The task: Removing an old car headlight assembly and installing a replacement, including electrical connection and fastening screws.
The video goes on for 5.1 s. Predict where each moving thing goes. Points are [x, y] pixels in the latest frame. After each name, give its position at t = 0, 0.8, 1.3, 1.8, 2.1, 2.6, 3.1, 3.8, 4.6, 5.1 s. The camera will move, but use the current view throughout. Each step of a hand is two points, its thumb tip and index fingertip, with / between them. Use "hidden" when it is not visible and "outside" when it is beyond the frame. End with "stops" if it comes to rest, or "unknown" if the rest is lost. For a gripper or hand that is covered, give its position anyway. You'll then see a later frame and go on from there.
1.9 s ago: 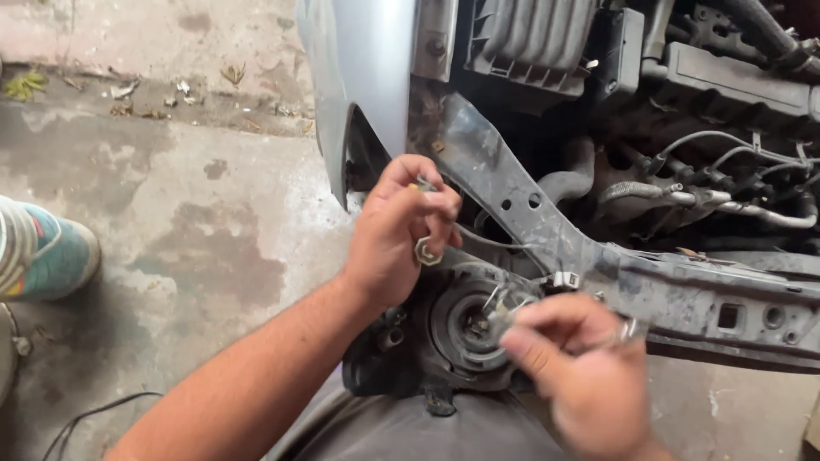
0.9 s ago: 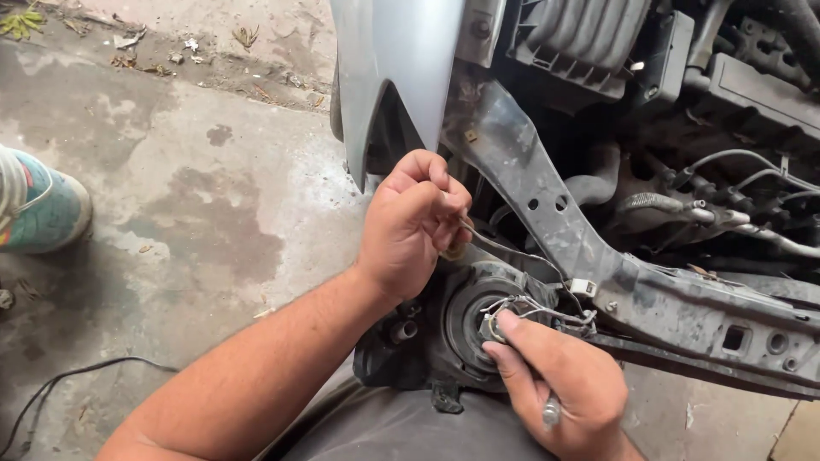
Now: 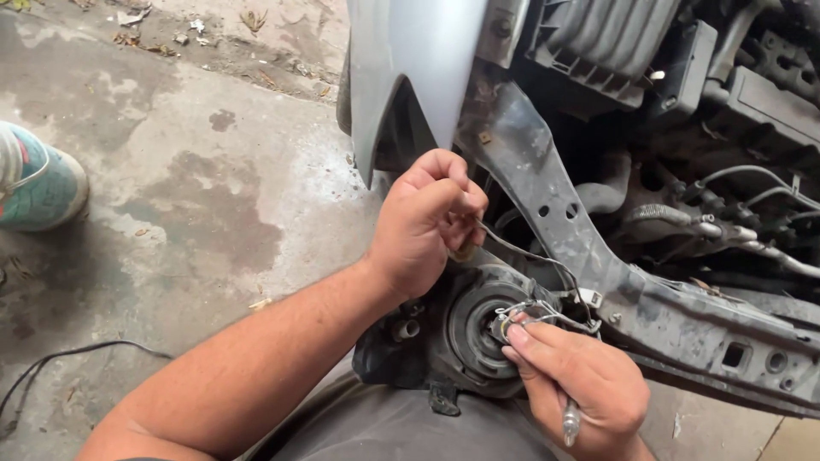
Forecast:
car headlight assembly: [466, 330] [466, 330] [466, 330] [466, 330] [466, 330] [466, 330] [466, 330] [455, 330] [454, 324] [450, 325]
small metal screwdriver: [570, 423] [539, 421] [504, 408] [523, 406] [511, 383] [497, 389] [498, 277] [455, 310] [444, 357] [434, 331]
small bulb socket on wires: hidden hidden hidden hidden [456, 232] [408, 228] [417, 227] [413, 301] [413, 312] [414, 309]
left hand: [464, 199]/[455, 183] [474, 207]/[472, 194] [490, 238]/[483, 239] [484, 235]/[477, 230] [474, 250]/[472, 248] [424, 238]/[424, 232] [435, 241]/[444, 223] [398, 185]/[432, 215] [394, 189]/[423, 224] [396, 193]/[422, 227]
right hand: [511, 345]/[516, 333] [503, 351]/[506, 335] [496, 361]/[485, 339] [482, 370]/[497, 327] [480, 362]/[526, 319] [484, 349]/[478, 310] [465, 284]/[462, 229] [471, 298]/[426, 291] [447, 317]/[424, 304] [454, 312]/[428, 301]

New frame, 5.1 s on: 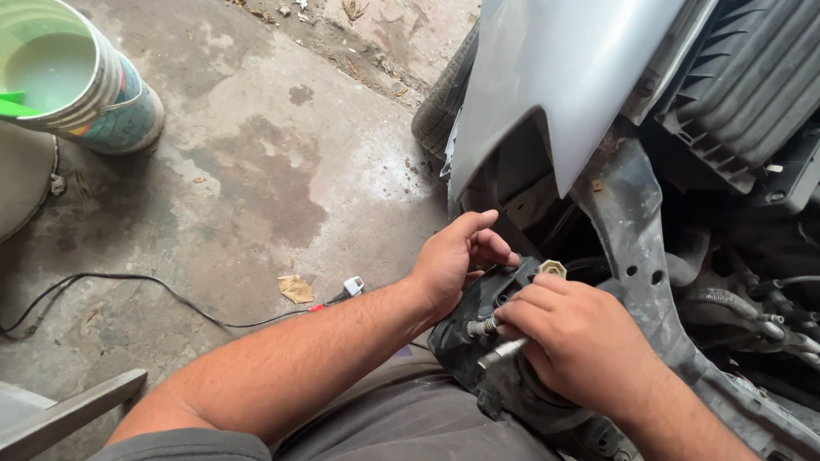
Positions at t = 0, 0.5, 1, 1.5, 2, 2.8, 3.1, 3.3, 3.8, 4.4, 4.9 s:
car headlight assembly: [502, 352] [504, 360] [545, 366] [515, 371] [488, 364] [510, 341] [511, 345] [509, 342] [533, 337] [526, 311] [530, 304]
small metal screwdriver: [502, 352] [483, 372] outside outside outside [603, 431] [599, 438] [594, 436] [621, 428] [613, 408] [608, 399]
small bulb socket on wires: [486, 327] [476, 338] [466, 317] [437, 305] [414, 280] hidden hidden hidden hidden hidden hidden
left hand: [482, 214]/[500, 252] [473, 219]/[497, 260] [456, 298]/[483, 298] [425, 363]/[467, 302] [345, 313]/[376, 264] [438, 243]/[443, 233] [447, 237]/[444, 233] [448, 234]/[443, 233] [498, 229]/[463, 232] [518, 248]/[477, 201] [526, 253]/[482, 187]
right hand: [524, 339]/[502, 322] [508, 350]/[493, 344] outside outside outside [586, 414]/[571, 408] [584, 420]/[567, 414] [583, 420]/[567, 414] [616, 410]/[591, 411] [607, 391]/[576, 385] [606, 385]/[572, 389]

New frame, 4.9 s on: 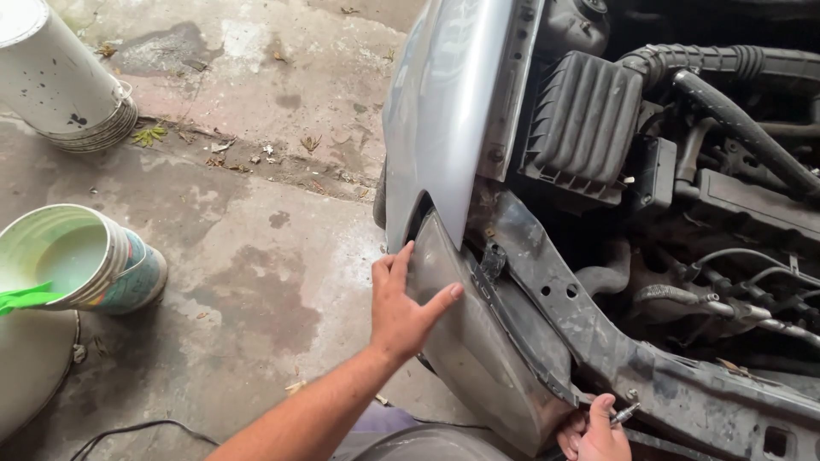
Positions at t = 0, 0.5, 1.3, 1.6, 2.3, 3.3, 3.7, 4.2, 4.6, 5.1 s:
car headlight assembly: [493, 336] [488, 330] [484, 328] [480, 341] [476, 323] [488, 324] [486, 317] [482, 319] [470, 328] [454, 312]
small metal screwdriver: [624, 414] [626, 419] [616, 402] [601, 425] [606, 395] [617, 396] [617, 386] [606, 387] [580, 401] [589, 406]
left hand: [456, 290]/[411, 247] [464, 316]/[395, 293] [449, 319]/[401, 290] [441, 321]/[402, 283] [448, 319]/[398, 282] [480, 293]/[400, 278] [372, 239]/[404, 255] [443, 307]/[425, 292] [438, 324]/[405, 298] [437, 339]/[415, 321]
right hand: [615, 399]/[587, 413] [600, 398]/[574, 404] [600, 387]/[578, 390] [580, 404]/[565, 405] [587, 381]/[568, 392] [600, 378]/[584, 386] [592, 376]/[586, 382] [583, 371]/[576, 375] [561, 391]/[555, 392] [557, 382]/[561, 392]

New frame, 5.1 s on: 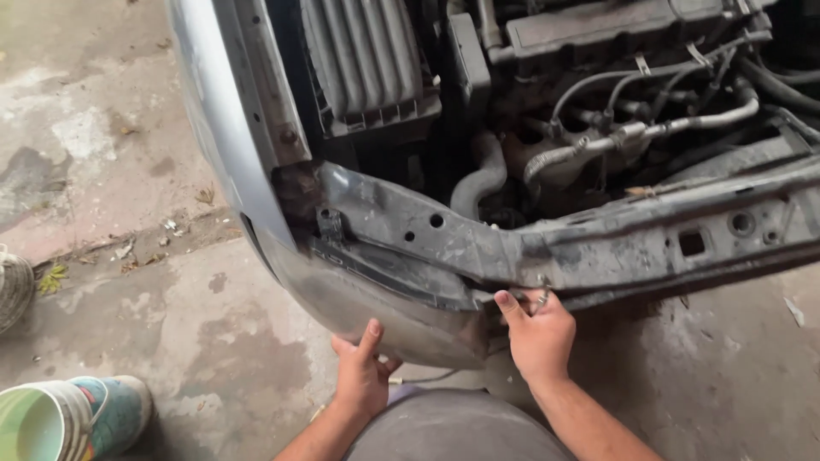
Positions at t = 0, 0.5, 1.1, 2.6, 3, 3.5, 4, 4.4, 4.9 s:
car headlight assembly: [378, 295] [389, 296] [393, 293] [377, 271] [370, 260] [378, 262] stops
small metal screwdriver: [538, 301] [535, 301] [524, 270] [547, 249] [539, 237] [548, 243] [549, 243] [541, 238] [547, 244]
left hand: [374, 329]/[357, 321] [371, 327]/[362, 322] [383, 318]/[373, 322] [407, 346]/[420, 264] [417, 336]/[456, 284] [431, 342]/[476, 281] [423, 340]/[479, 279] [425, 333]/[473, 270] [424, 340]/[474, 278]
right hand: [499, 298]/[512, 301] [503, 298]/[524, 324] [514, 293]/[503, 228] [527, 265]/[513, 200] [517, 260]/[510, 192] [532, 268]/[515, 197] [531, 271]/[518, 197] [525, 268]/[516, 191] [528, 272]/[519, 199]

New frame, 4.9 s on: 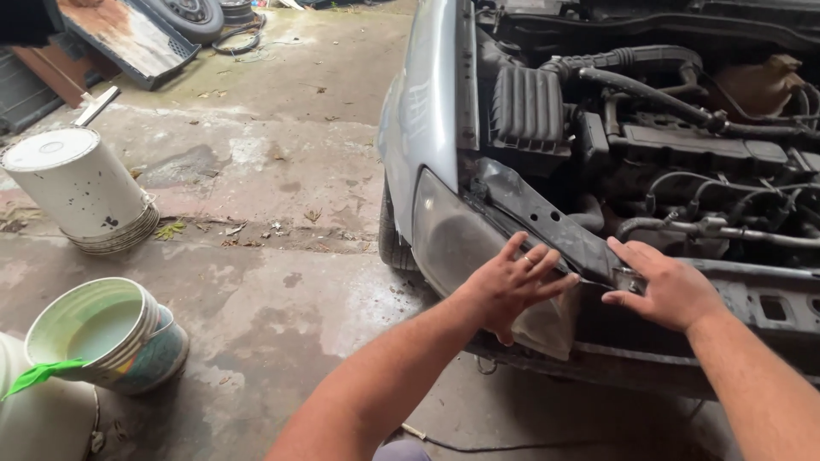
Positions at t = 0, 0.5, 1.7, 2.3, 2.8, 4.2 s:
car headlight assembly: [493, 259] [491, 258] [481, 257] [483, 259] [476, 261] [498, 288]
small metal screwdriver: [628, 278] [623, 278] [616, 276] [619, 276] [622, 278] outside
left hand: [501, 339]/[573, 274] [499, 338]/[571, 274] [488, 335]/[562, 277] [561, 286]/[560, 232] [582, 300]/[596, 248] [558, 286]/[575, 264]
right hand: [607, 299]/[613, 240] [604, 300]/[613, 241] [595, 304]/[600, 244] [595, 304]/[602, 245] [595, 308]/[611, 258] outside

